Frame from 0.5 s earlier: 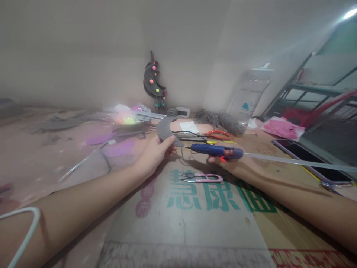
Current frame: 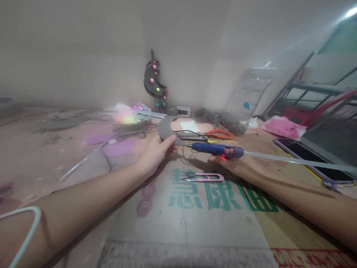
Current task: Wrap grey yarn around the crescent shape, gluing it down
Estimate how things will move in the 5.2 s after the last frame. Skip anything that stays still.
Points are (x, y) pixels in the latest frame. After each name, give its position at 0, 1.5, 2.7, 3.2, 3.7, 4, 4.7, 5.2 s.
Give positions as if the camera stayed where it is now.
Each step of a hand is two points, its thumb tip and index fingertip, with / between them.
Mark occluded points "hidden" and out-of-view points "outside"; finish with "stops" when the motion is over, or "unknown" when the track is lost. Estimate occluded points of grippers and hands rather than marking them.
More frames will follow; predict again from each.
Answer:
blue hot glue gun: (219, 150) (219, 150) (217, 150) (229, 110) (200, 116) (202, 118) stops
grey yarn strand: (187, 163) (187, 163) (187, 163) (200, 166) (200, 166) (200, 166) (195, 156) (197, 159)
left hand: (177, 136)/(175, 142) (177, 136)/(175, 143) (177, 135)/(174, 143) (179, 134)/(175, 143) (180, 135)/(175, 144) (181, 137)/(175, 146) (187, 145)/(186, 147) (192, 160)/(192, 152)
right hand: (209, 155)/(212, 157) (208, 154)/(209, 154) (207, 156)/(210, 153) (222, 118)/(220, 124) (201, 120)/(201, 122) (209, 127)/(211, 124) (187, 146)/(186, 149) (189, 148)/(195, 158)

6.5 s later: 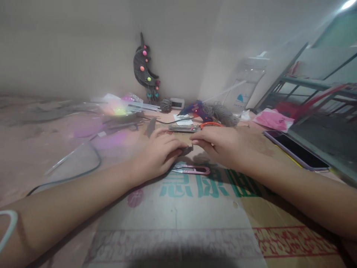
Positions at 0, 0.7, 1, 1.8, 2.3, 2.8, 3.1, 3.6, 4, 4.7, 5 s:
grey yarn-wrapped crescent: (156, 132) (169, 142) (170, 142) (173, 145) (173, 146) (173, 145) (173, 146) (174, 146) (172, 147) (172, 146) (175, 144)
grey yarn strand: (194, 151) (192, 150) (192, 149) (190, 148) hidden hidden hidden hidden hidden hidden (188, 146)
left hand: (178, 151)/(189, 149) (178, 151)/(187, 150) (177, 150)/(192, 141) (178, 146)/(181, 145) (179, 148)/(180, 148) (178, 147)/(180, 146) (178, 148)/(180, 147) (179, 146)/(186, 140) (180, 144)/(179, 149) (183, 146)/(181, 147) (180, 142)/(178, 146)
right hand: (195, 139)/(192, 142) (191, 140)/(190, 145) (191, 142)/(187, 144) (192, 143)/(194, 144) (188, 144)/(188, 146) (190, 141)/(189, 147) (188, 146)/(188, 144) (186, 148)/(186, 148) (185, 150)/(186, 151) (186, 148)/(187, 144) (190, 145)/(186, 140)

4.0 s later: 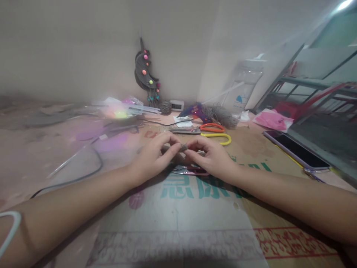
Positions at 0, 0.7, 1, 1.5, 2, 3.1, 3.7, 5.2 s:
grey yarn-wrapped crescent: (172, 148) (173, 148) (176, 146) (175, 145) (175, 146) (174, 148) (168, 129) (163, 124)
grey yarn strand: hidden hidden (188, 147) (188, 146) (188, 148) hidden (193, 148) (197, 161)
left hand: (180, 145)/(179, 150) (183, 148)/(181, 149) (180, 143)/(178, 147) (182, 143)/(179, 148) (182, 144)/(180, 148) (181, 145)/(178, 149) (180, 138)/(179, 153) (176, 138)/(166, 146)
right hand: (185, 151)/(186, 152) (186, 149)/(187, 146) (189, 146)/(186, 141) (191, 145)/(184, 142) (190, 146)/(187, 143) (185, 152)/(186, 154) (191, 147)/(191, 149) (207, 125)/(207, 123)

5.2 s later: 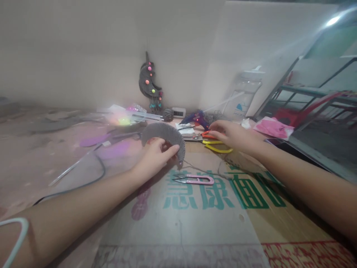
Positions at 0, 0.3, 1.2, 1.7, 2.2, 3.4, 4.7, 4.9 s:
grey yarn-wrapped crescent: (166, 132) (165, 132) (163, 131) (159, 130) stops
blue hot glue gun: (196, 119) (196, 119) (214, 116) (214, 154) (212, 156) (210, 157) (224, 122) (209, 117)
grey yarn strand: (200, 170) (200, 170) (200, 170) (186, 165) (186, 166) (185, 166) (198, 165) (198, 165)
right hand: (209, 133)/(209, 131) (208, 125)/(208, 118) (206, 124)/(203, 128) (205, 161)/(204, 161) (204, 161)/(207, 160) (202, 163)/(202, 161) (218, 126)/(212, 140) (204, 122)/(205, 128)

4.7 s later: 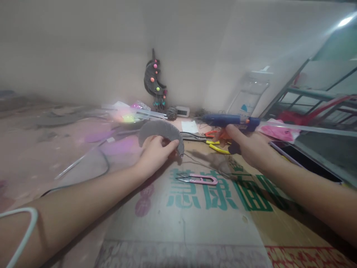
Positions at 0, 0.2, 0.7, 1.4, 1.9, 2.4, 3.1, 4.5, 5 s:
grey yarn-wrapped crescent: (163, 130) (164, 130) (165, 130) (165, 130) (165, 130) (166, 130) (170, 131) stops
blue hot glue gun: (231, 122) (215, 117) (200, 116) stops
grey yarn strand: (201, 165) (201, 165) (201, 165) (201, 165) (189, 157) (189, 160) (191, 159) (204, 157) (204, 157)
left hand: (178, 140)/(173, 155) (179, 141)/(174, 155) (179, 141)/(173, 156) (179, 142)/(174, 155) (180, 141)/(174, 156) (181, 143)/(175, 157) (184, 145)/(178, 158) (186, 148)/(177, 161) (186, 148)/(177, 160)
right hand: (224, 126)/(217, 141) (209, 121)/(209, 128) (198, 120)/(200, 120) (208, 124)/(208, 121) (189, 158)/(194, 153) (192, 156)/(191, 159) (194, 156)/(188, 158) unknown

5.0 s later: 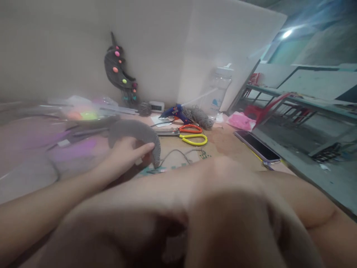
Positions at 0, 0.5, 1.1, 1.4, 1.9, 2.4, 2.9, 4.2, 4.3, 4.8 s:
grey yarn strand: (176, 150) (170, 154) (163, 158) (163, 157) (164, 156) (164, 151) (165, 159) (166, 154) (166, 155) (164, 158)

